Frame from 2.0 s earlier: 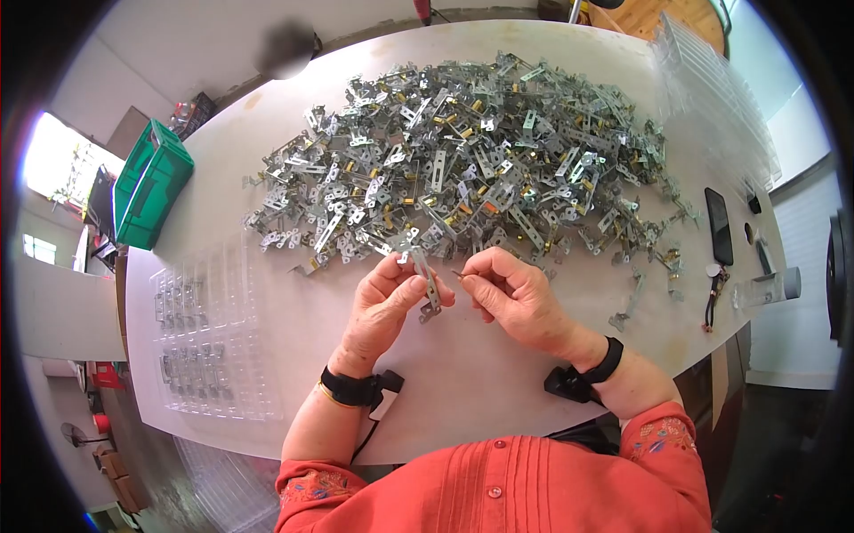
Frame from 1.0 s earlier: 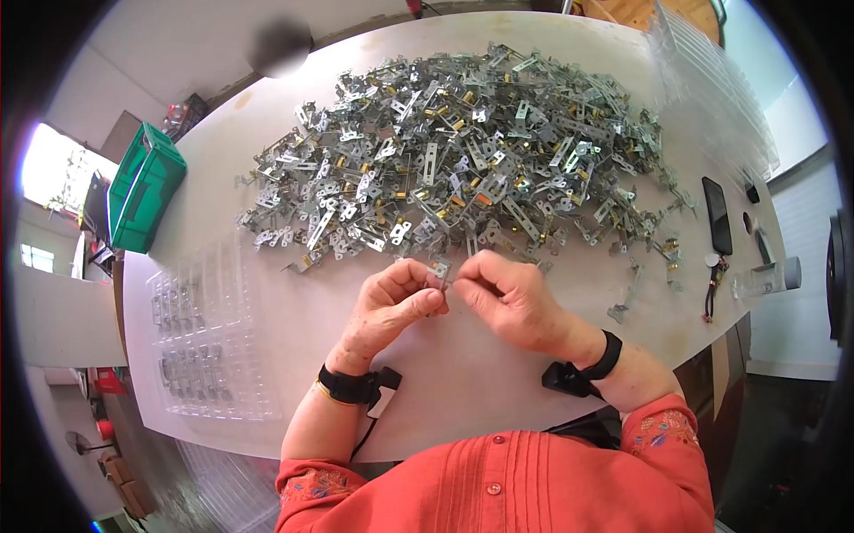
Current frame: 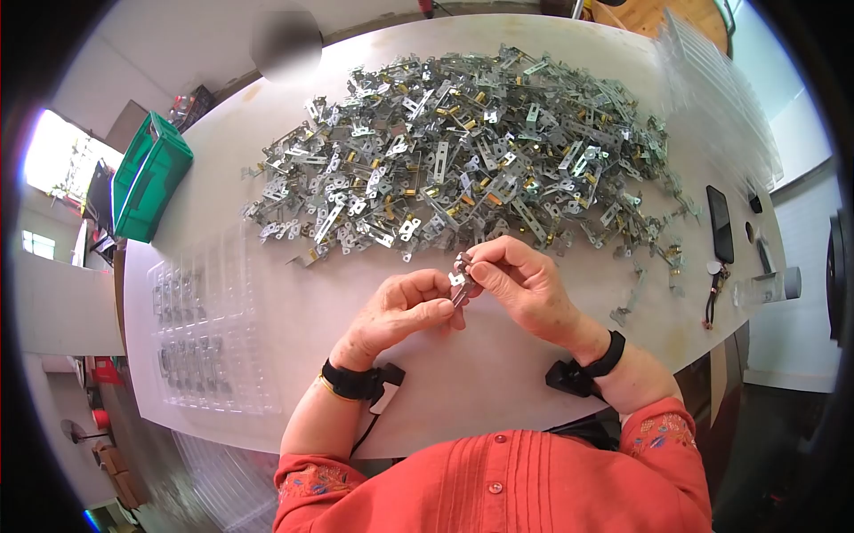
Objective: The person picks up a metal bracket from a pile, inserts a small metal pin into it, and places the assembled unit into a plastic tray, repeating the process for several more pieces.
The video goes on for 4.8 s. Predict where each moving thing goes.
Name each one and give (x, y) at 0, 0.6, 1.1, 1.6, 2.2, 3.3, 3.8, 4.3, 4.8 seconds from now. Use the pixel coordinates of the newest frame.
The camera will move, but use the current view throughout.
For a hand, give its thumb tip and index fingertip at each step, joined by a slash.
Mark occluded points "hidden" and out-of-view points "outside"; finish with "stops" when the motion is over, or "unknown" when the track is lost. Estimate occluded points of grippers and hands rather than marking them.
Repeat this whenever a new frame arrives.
slotted silver metal bracket: (459, 285) (460, 278) (426, 280) (411, 245) (350, 253) (188, 277) (196, 276) (201, 277) (202, 287)
thin metal pin: (467, 264) (473, 249) (475, 234) (453, 299) (430, 361) stops
left hand: (451, 306)/(461, 299) (467, 304)/(458, 278) (441, 284)/(432, 275) (416, 262)/(414, 252) (333, 211)/(338, 208) (195, 279)/(192, 281) (204, 277)/(197, 281) (206, 278)/(199, 282) (169, 292)/(172, 291)
right hand: (480, 270)/(471, 267) (486, 260)/(481, 258) (485, 252)/(477, 244) (441, 355)/(444, 358) (439, 361)/(441, 363) stops

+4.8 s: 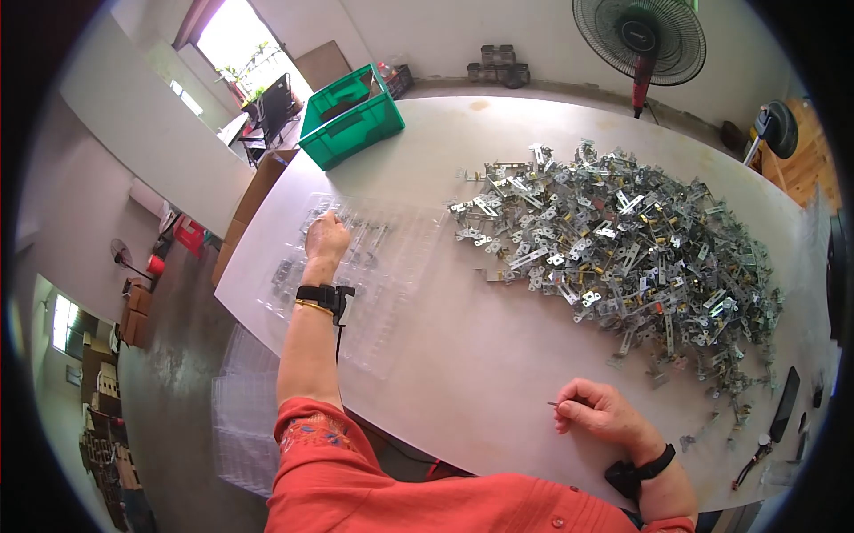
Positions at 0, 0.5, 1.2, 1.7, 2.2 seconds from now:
left hand: (338, 223)/(340, 224) (339, 236)/(336, 236) (553, 310)/(545, 304) (642, 419)/(650, 407) (510, 210)/(511, 209)

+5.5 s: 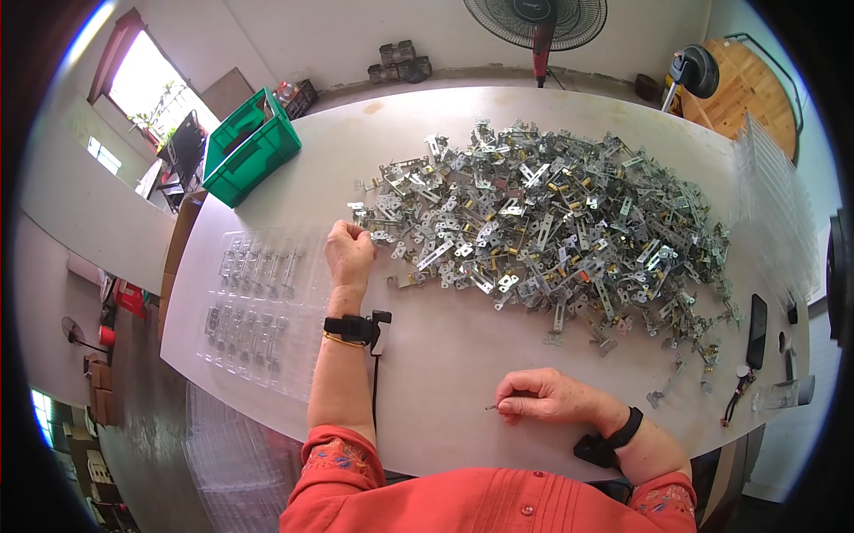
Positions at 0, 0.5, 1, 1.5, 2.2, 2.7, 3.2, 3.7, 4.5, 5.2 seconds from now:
thin metal pin: hidden (491, 407) (491, 407) (491, 407) (493, 423) (494, 422) (495, 423) (512, 375) (539, 333) (537, 332)
slotted silver metal bracket: (363, 220) (359, 208) (369, 212) (466, 265) (521, 342) (525, 349) (533, 335) (512, 330) (520, 324) (514, 322)
left hand: (364, 233)/(362, 236) (362, 222)/(356, 226) (384, 219)/(378, 223) (463, 267)/(453, 262) (488, 351)/(483, 344) (522, 358)/(508, 339) (537, 350)/(527, 332) (520, 319)/(524, 322) (522, 328)/(516, 330) (518, 326)/(511, 326)

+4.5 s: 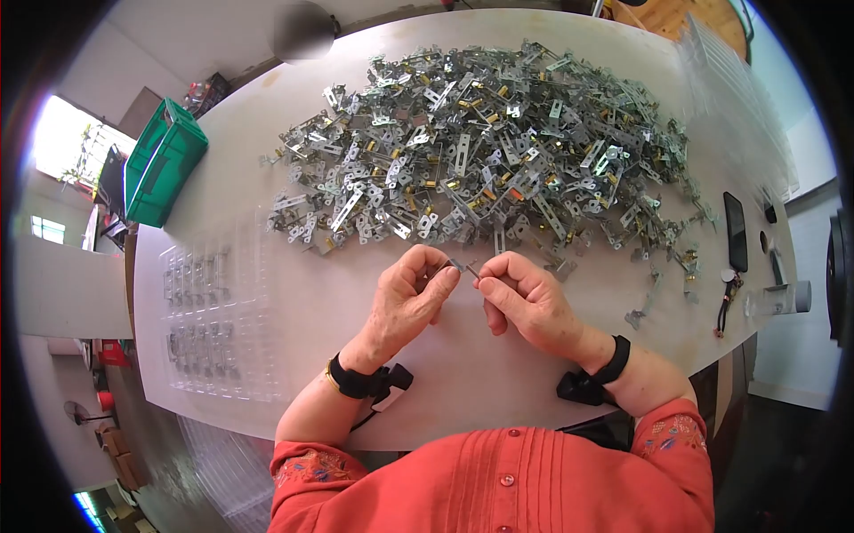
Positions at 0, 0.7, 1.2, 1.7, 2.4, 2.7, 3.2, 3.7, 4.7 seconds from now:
slotted silver metal bracket: (452, 266) (444, 265) (456, 272) (461, 284) (444, 271) (444, 271) (445, 271) (468, 296) (444, 298)
left hand: (454, 271)/(450, 273) (449, 269)/(443, 271) (450, 274)/(448, 277) (461, 288)/(454, 290) (434, 256)/(443, 274) (438, 259)/(440, 275) (441, 266)/(440, 279) (463, 291)/(453, 302) (438, 259)/(460, 295)
right hand: (486, 284)/(481, 286) (486, 282)/(480, 286) (486, 282)/(476, 268) (480, 289)/(480, 291) (485, 280)/(483, 287) (483, 282)/(482, 287) (484, 282)/(481, 282) (484, 283)/(476, 290) (489, 295)/(483, 290)

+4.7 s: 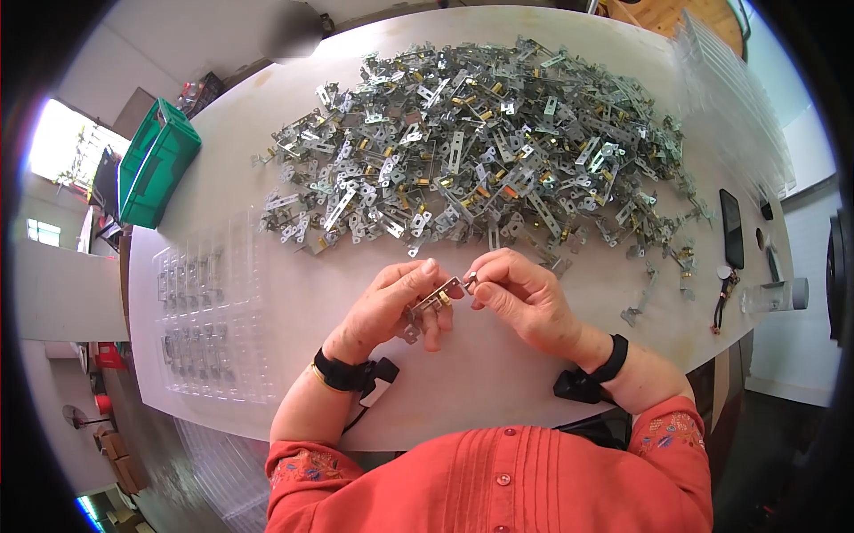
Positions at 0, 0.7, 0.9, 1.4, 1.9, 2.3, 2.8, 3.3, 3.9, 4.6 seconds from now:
thin metal pin: (471, 281) (495, 248) (480, 267) (466, 284) (464, 278) (468, 275) (465, 279) (488, 267) (469, 271) (467, 270)
slotted silver metal bracket: (438, 297) (440, 263) (436, 273) (449, 279) (444, 273) (446, 273) (451, 285) (444, 268) (443, 266) (461, 286)
left hand: (431, 258)/(455, 294) (424, 275)/(443, 240) (419, 270)/(438, 248) (450, 278)/(452, 287) (440, 274)/(438, 279) (443, 273)/(438, 274) (451, 291)/(449, 288) (444, 270)/(449, 283) (442, 268)/(446, 279) (453, 287)/(447, 289)
right hand: (483, 294)/(478, 289) (504, 262)/(492, 261) (486, 274)/(478, 274) (478, 292)/(474, 295) (476, 290)/(476, 294) (479, 287)/(476, 281) (475, 288)/(474, 291) (491, 273)/(489, 283) (479, 282)/(475, 285) (485, 276)/(472, 277)

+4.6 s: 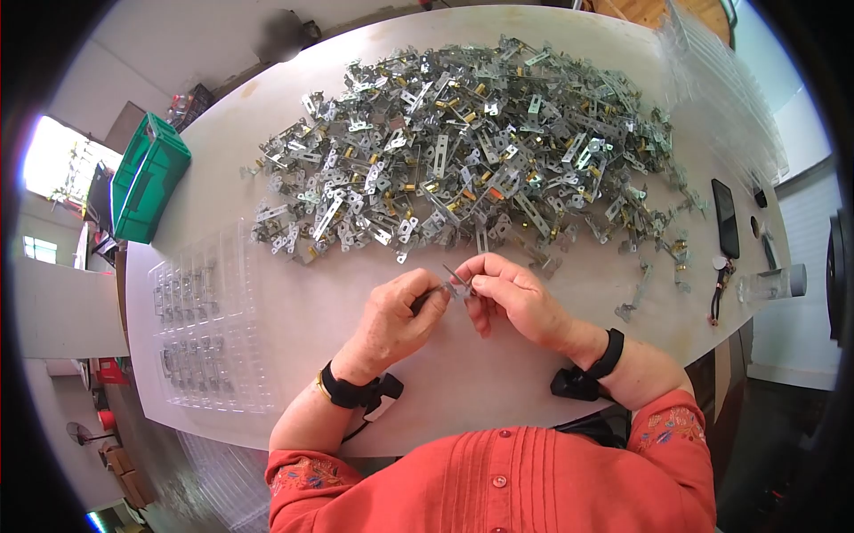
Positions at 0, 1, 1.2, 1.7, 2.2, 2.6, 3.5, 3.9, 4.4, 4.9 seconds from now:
thin metal pin: (455, 274) (460, 273) (459, 276) (469, 271) (481, 264) (459, 278) (459, 282) (479, 266) (473, 265) (468, 265)
slotted silver metal bracket: (450, 290) (437, 286) (432, 285) (439, 283) (447, 287) (440, 271) (437, 278) (458, 296) stops
left hand: (442, 292)/(437, 293) (434, 289)/(425, 291) (433, 288)/(425, 290) (436, 287)/(433, 280) (427, 278)/(454, 302) (426, 278)/(442, 275) (435, 286)/(439, 280) (435, 302)/(443, 306) (451, 314)/(455, 303) (450, 313)/(447, 300)
right hand: (473, 279)/(461, 281) (471, 286)/(463, 277) (469, 290)/(461, 284) (479, 283)/(471, 278) (488, 280)/(479, 273) (474, 290)/(469, 285) (468, 293)/(468, 294) (488, 274)/(480, 272) (485, 276)/(476, 273) (477, 280)/(468, 276)

